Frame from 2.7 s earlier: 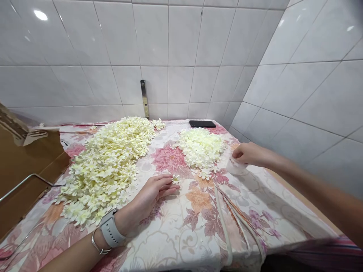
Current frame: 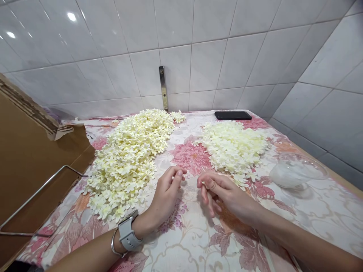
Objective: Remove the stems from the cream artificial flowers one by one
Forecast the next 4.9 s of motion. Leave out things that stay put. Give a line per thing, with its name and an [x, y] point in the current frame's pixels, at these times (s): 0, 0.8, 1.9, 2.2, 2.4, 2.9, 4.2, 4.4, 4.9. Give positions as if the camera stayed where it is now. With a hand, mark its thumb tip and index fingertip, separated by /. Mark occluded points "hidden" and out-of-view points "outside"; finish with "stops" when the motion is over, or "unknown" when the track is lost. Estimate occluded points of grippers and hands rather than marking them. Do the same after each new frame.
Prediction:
cream artificial flower: [203, 184] [196, 186] [195, 190] [197, 190] [198, 190] hidden [205, 176] stops
left hand: [181, 170]/[187, 175] [198, 181]/[198, 195] [197, 181]/[195, 192] [197, 182]/[195, 194] [197, 182]/[196, 197] [187, 171]/[192, 181] stops
right hand: [200, 174]/[199, 188] [201, 190]/[189, 183] [202, 192]/[187, 180] [199, 197]/[189, 185] [202, 193]/[190, 185] [202, 181]/[203, 194] [202, 177]/[192, 171] [200, 179]/[204, 188] [203, 178]/[197, 180]

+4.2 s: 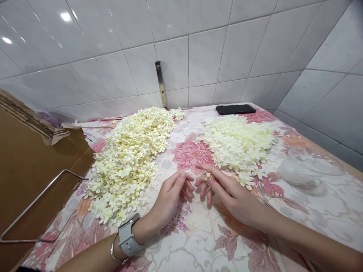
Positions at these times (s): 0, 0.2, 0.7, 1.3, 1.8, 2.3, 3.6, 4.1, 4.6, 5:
cream artificial flower: [208, 176] [209, 177] [209, 179] [206, 187] [203, 183] [203, 183] [200, 190] [196, 191] [201, 187] [200, 191]
left hand: [187, 172]/[195, 182] [187, 173]/[194, 182] [188, 173]/[195, 183] [200, 186]/[203, 185] [199, 185]/[200, 187] [191, 175]/[192, 175] [199, 185]/[196, 188] [201, 185]/[199, 188] [207, 196]/[202, 188] [205, 195]/[200, 191]
right hand: [205, 177]/[194, 171] [203, 180]/[207, 189] [206, 179]/[200, 180] [199, 191]/[203, 200] [205, 185]/[192, 178] [205, 184]/[195, 181] [200, 193]/[212, 206] [202, 193]/[199, 192] [203, 191]/[217, 208] [200, 189]/[213, 202]

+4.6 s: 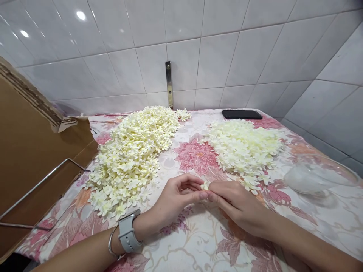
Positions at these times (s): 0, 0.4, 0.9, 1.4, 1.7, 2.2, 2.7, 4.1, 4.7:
cream artificial flower: [205, 186] [204, 190] [201, 185] [197, 182] [202, 187] [200, 184] [205, 191] [197, 182] [198, 183]
left hand: [211, 195]/[206, 187] [209, 193]/[204, 190] [201, 184]/[197, 181] [200, 181]/[194, 179] [206, 191]/[201, 187] [203, 186]/[198, 183] [206, 191]/[203, 189] [196, 182]/[194, 182] [196, 182]/[194, 182]
right hand: [207, 190]/[220, 208] [204, 188]/[217, 203] [210, 182]/[222, 198] [221, 163]/[231, 179] [205, 188]/[212, 200] [215, 176]/[223, 191] [208, 188]/[216, 204] [210, 176]/[211, 183] [213, 175]/[212, 184]

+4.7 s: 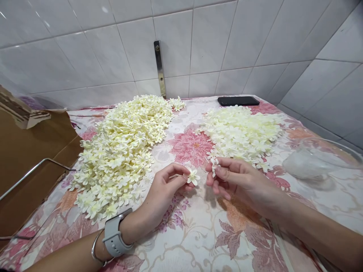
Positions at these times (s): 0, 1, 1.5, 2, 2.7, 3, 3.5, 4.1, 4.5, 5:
cream artificial flower: [193, 177] [194, 178] [198, 179] [201, 188] [203, 188] [203, 187] [196, 179] [200, 187] [198, 185] [194, 180]
left hand: [192, 176]/[189, 176] [192, 176]/[189, 176] [199, 182]/[195, 178] [206, 191]/[201, 184] [206, 191]/[204, 186] [203, 188]/[200, 183] [193, 178]/[190, 176] [202, 186]/[198, 184] [197, 182]/[194, 180] [193, 177]/[190, 176]
right hand: [210, 167]/[209, 177] [249, 127]/[260, 142] [203, 183]/[212, 189] [201, 189]/[216, 204] [203, 185]/[215, 200] [204, 184]/[216, 198] [223, 154]/[240, 174] [202, 185]/[219, 201] [202, 182]/[213, 201] [220, 151]/[216, 177]

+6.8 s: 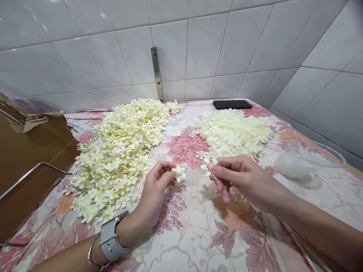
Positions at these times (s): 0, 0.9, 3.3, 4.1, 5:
cream artificial flower: [179, 173] [200, 195] [194, 185] [201, 177] [207, 177]
left hand: [177, 171]/[176, 170] [202, 189]/[190, 201] [196, 184]/[187, 174] [181, 173]/[181, 170] [184, 175]/[184, 173]
right hand: [204, 171]/[220, 187] [196, 197]/[229, 196] [275, 143]/[283, 147] [196, 181]/[188, 179] [197, 177]/[191, 179]

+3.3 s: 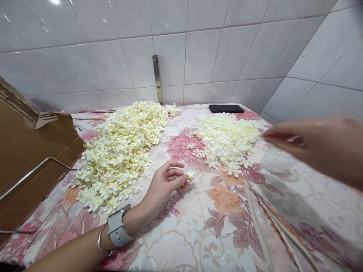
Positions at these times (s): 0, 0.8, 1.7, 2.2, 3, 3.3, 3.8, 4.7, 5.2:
cream artificial flower: [191, 176] [197, 169] [201, 169] [199, 171] [193, 175] [195, 177] [194, 177] [207, 170] [194, 183]
left hand: [192, 175]/[184, 168] [179, 167]/[179, 165] [182, 168]/[182, 167] [193, 173]/[194, 178] [192, 170]/[195, 178] [196, 181]/[196, 180] [198, 183]/[197, 184] [184, 162]/[205, 172] [190, 172]/[188, 188]
right hand: [257, 141]/[264, 144] [192, 172]/[185, 172] [192, 168]/[188, 171] [199, 173]/[193, 183] [195, 179]/[181, 174] [193, 184]/[187, 169] [198, 176]/[198, 188] [202, 172]/[191, 172] [196, 178]/[205, 191]

